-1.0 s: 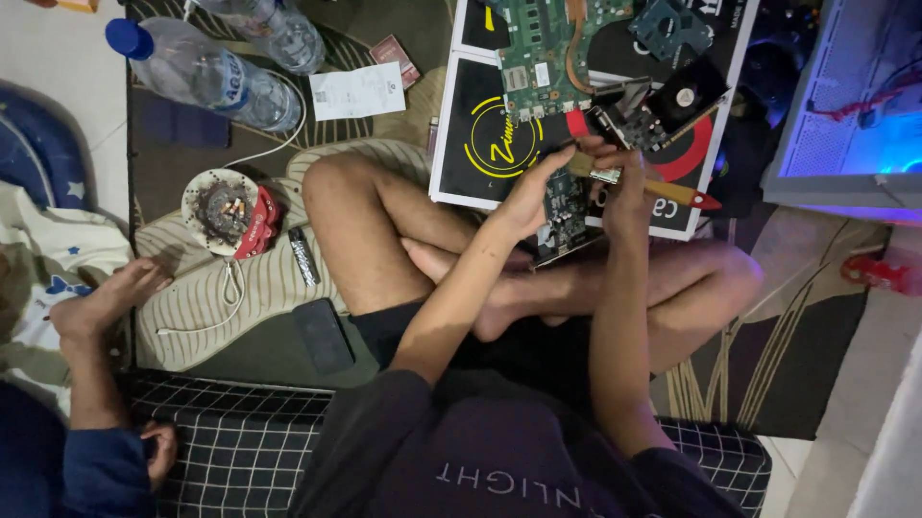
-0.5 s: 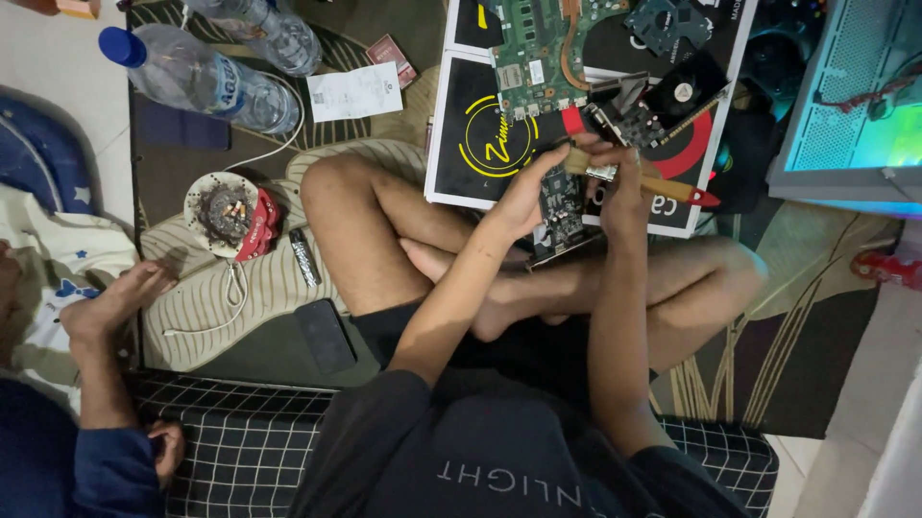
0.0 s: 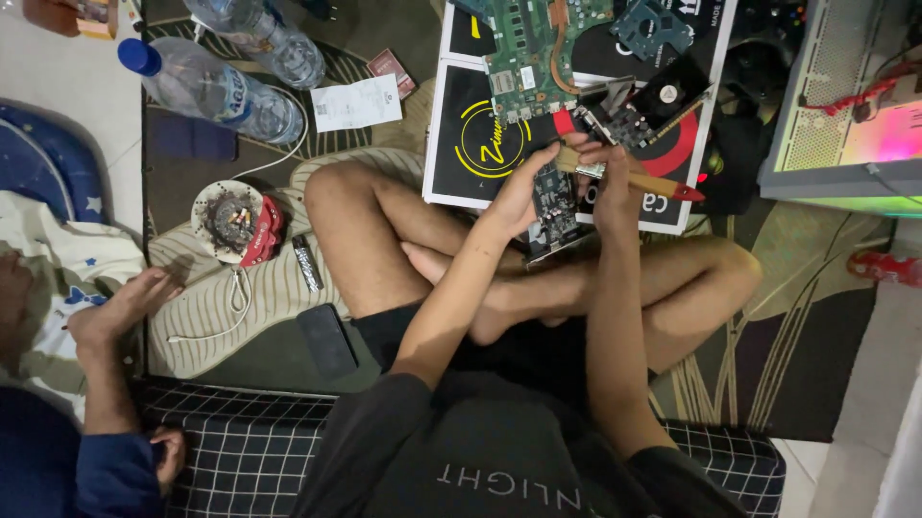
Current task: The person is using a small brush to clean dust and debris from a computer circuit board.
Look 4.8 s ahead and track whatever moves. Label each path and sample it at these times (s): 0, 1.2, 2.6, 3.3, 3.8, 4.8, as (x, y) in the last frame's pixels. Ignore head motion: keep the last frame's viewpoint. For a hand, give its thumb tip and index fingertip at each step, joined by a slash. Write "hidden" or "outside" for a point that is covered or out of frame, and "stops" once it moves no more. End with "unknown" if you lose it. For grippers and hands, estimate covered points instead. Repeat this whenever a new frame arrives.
left hand: (560, 138)/(582, 139) (563, 135)/(586, 146) (567, 139)/(586, 141) (562, 141)/(585, 142) (563, 143)/(586, 140) (559, 157)/(588, 148)
right hand: (624, 146)/(583, 159) (625, 148)/(586, 164) (627, 146)/(588, 163) (631, 146)/(589, 160) (632, 145)/(590, 160) (630, 156)/(599, 172)

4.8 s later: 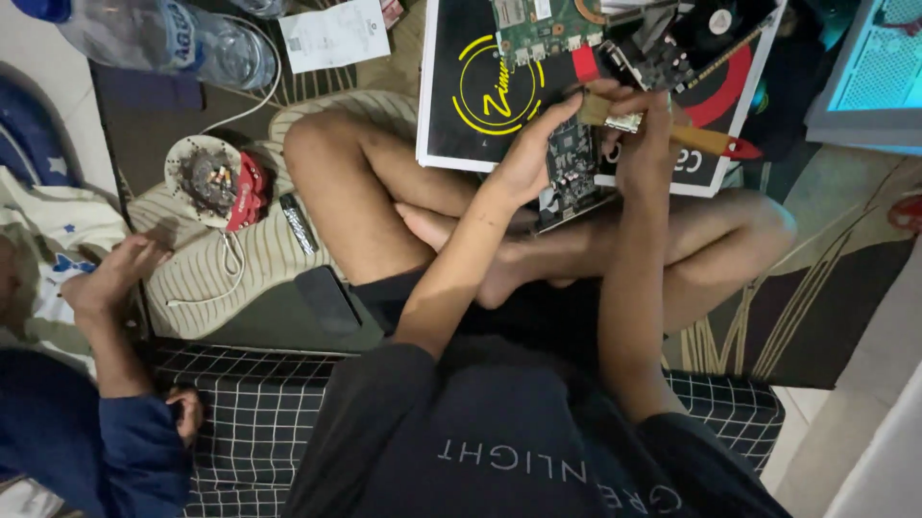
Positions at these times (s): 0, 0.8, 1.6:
left hand: (579, 102)/(616, 90) (589, 78)/(613, 82) (575, 93)/(614, 79)
right hand: (666, 97)/(625, 117) (654, 99)/(604, 114) (632, 103)/(603, 111)

